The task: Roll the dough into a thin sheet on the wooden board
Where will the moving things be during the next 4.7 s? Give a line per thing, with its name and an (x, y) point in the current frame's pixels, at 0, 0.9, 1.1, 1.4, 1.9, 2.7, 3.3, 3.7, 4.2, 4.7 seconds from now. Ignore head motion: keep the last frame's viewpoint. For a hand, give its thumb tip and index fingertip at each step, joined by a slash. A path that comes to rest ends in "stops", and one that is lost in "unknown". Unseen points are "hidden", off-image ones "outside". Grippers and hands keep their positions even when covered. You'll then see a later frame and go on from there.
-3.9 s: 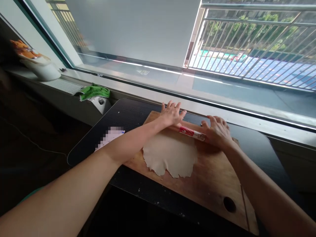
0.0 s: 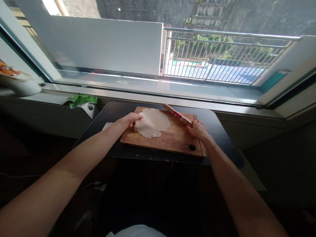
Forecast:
wooden rolling pin with red label: (182, 118) (167, 121) (166, 122) stops
pale sheet of dough: (152, 123) (153, 134) stops
left hand: (148, 120)/(143, 120) (138, 113)/(140, 114) (149, 111)/(150, 113) (135, 116)/(135, 117) (138, 126)/(136, 128) (138, 125)/(137, 119) (137, 122)/(135, 123) (132, 122)/(133, 123) (144, 110)/(144, 112) (153, 110)/(152, 107)
right hand: (187, 125)/(190, 124) (179, 127)/(179, 127) (173, 123)/(174, 122) (168, 118)/(169, 119) (167, 118)/(169, 120) (167, 118)/(169, 121) (167, 118)/(170, 121) (167, 118)/(169, 120) (171, 114)/(170, 119) (167, 113)/(168, 114)

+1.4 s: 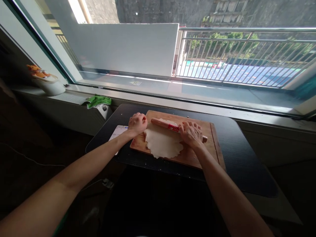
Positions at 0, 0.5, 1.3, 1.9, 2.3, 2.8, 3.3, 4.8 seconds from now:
left hand: (146, 120)/(146, 121) (148, 131)/(146, 133) (148, 130)/(148, 124) (147, 127)/(145, 128) (143, 127)/(144, 128) (155, 115)/(155, 116) (165, 114)/(163, 111) (168, 115)/(168, 110)
right hand: (181, 124)/(182, 125) (180, 124)/(182, 127) (179, 125)/(181, 127) (179, 124)/(182, 127) (179, 124)/(182, 127) (184, 121)/(183, 126) (180, 119)/(181, 120) (177, 118)/(178, 115)

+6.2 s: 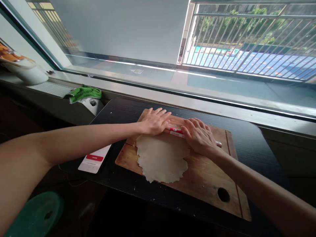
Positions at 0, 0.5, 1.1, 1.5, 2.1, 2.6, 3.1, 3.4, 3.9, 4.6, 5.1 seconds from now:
wooden rolling pin with red label: (182, 134) (182, 129) (181, 123) (180, 122) (183, 120) (199, 127) (211, 135) (211, 135) (210, 135) (210, 134) (179, 143)
pale sheet of dough: (162, 157) (162, 157) (162, 157) (162, 157) (162, 157) (163, 153) (163, 150) (162, 144) (162, 148) (166, 142) (165, 152)
left hand: (170, 117)/(171, 109) (170, 112)/(170, 104) (169, 105)/(168, 98) (169, 107)/(170, 100) (169, 102)/(169, 98) (172, 155)/(171, 157) (173, 146)/(170, 137) (163, 130)/(157, 121) (163, 131)/(158, 125) (156, 142)/(154, 135) (165, 122)/(165, 119)
right hand: (183, 121)/(184, 116) (185, 118)/(185, 113) (189, 110)/(192, 106) (188, 114)/(190, 107) (196, 107)/(198, 103) (207, 135)/(206, 129) (217, 145)/(217, 139) (218, 145)/(218, 139) (217, 144)/(218, 139) (217, 142)/(216, 137) (188, 142)/(185, 140)

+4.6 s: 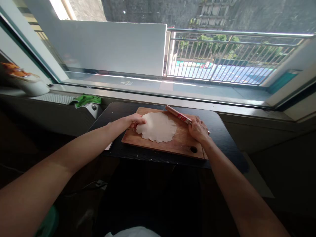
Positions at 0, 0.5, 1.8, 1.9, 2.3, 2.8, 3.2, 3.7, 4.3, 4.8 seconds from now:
wooden rolling pin with red label: (186, 119) (165, 126) (170, 121) (169, 118) (168, 119) (169, 118) (168, 118) (169, 117) (167, 120) (167, 121)
left hand: (150, 128)/(148, 125) (154, 112)/(154, 111) (163, 113)/(163, 108) (161, 107)/(160, 103) (159, 106)/(157, 104) (158, 106)/(156, 100) (159, 107)/(157, 102) (160, 106)/(157, 100) (159, 110)/(158, 105) (159, 110)/(158, 105)
right hand: (190, 123)/(190, 121) (171, 124)/(170, 124) (171, 120)/(173, 118) (172, 114)/(175, 114) (174, 115)/(175, 114) (175, 112)/(177, 111) (174, 113)/(176, 112) (175, 109)/(176, 107) (174, 114)/(174, 110) (173, 115)/(174, 111)

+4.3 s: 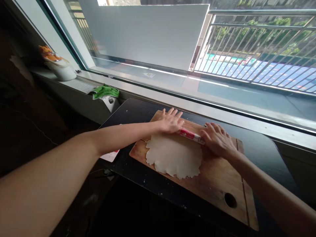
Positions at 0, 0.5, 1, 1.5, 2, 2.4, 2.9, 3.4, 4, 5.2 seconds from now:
wooden rolling pin with red label: (192, 136) (190, 136) (190, 138) (191, 141) (191, 142) (198, 133) (187, 157) (187, 159) (190, 147) (186, 145)
left hand: (184, 121)/(182, 112) (183, 121)/(182, 113) (183, 123)/(183, 114) (181, 127)/(183, 118) (179, 130)/(181, 121) (188, 117)/(183, 119) (179, 131)/(180, 124) (179, 142)/(183, 131) (182, 131)/(181, 124) (180, 132)/(180, 124)
right hand: (203, 130)/(204, 123) (202, 131)/(203, 124) (202, 133)/(202, 125) (201, 136)/(199, 129) (200, 138)/(199, 132) (207, 123)/(209, 121) (202, 150)/(201, 142) (202, 145)/(202, 137) (202, 137)/(201, 129) (199, 138)/(199, 132)

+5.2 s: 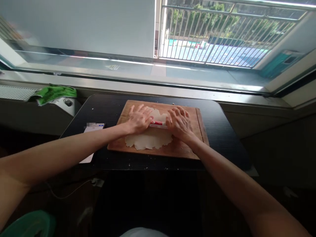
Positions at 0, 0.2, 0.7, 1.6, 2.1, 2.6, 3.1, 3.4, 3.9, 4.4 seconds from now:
wooden rolling pin with red label: (160, 124) (159, 119) (160, 119) (178, 123) (177, 125) (181, 126) (183, 131) (182, 124) (175, 124) (174, 125)
pale sheet of dough: (149, 132) (149, 132) (149, 132) (148, 132) (155, 139) (154, 139) (143, 140) (141, 135) (137, 136) (138, 135)
left hand: (152, 114)/(152, 107) (152, 106)/(150, 100) (152, 108)/(151, 101) (139, 115)/(129, 106) (140, 125)/(135, 124) (139, 121)/(137, 116) (135, 128)/(132, 115) stops
right hand: (167, 114)/(167, 109) (169, 109)/(171, 102) (169, 110)/(169, 104) (189, 117)/(188, 123) (188, 120)/(188, 124) (193, 122)/(189, 127) (152, 115)/(155, 113) (155, 110)/(158, 107) (145, 113)/(149, 107) (145, 111)/(148, 110)

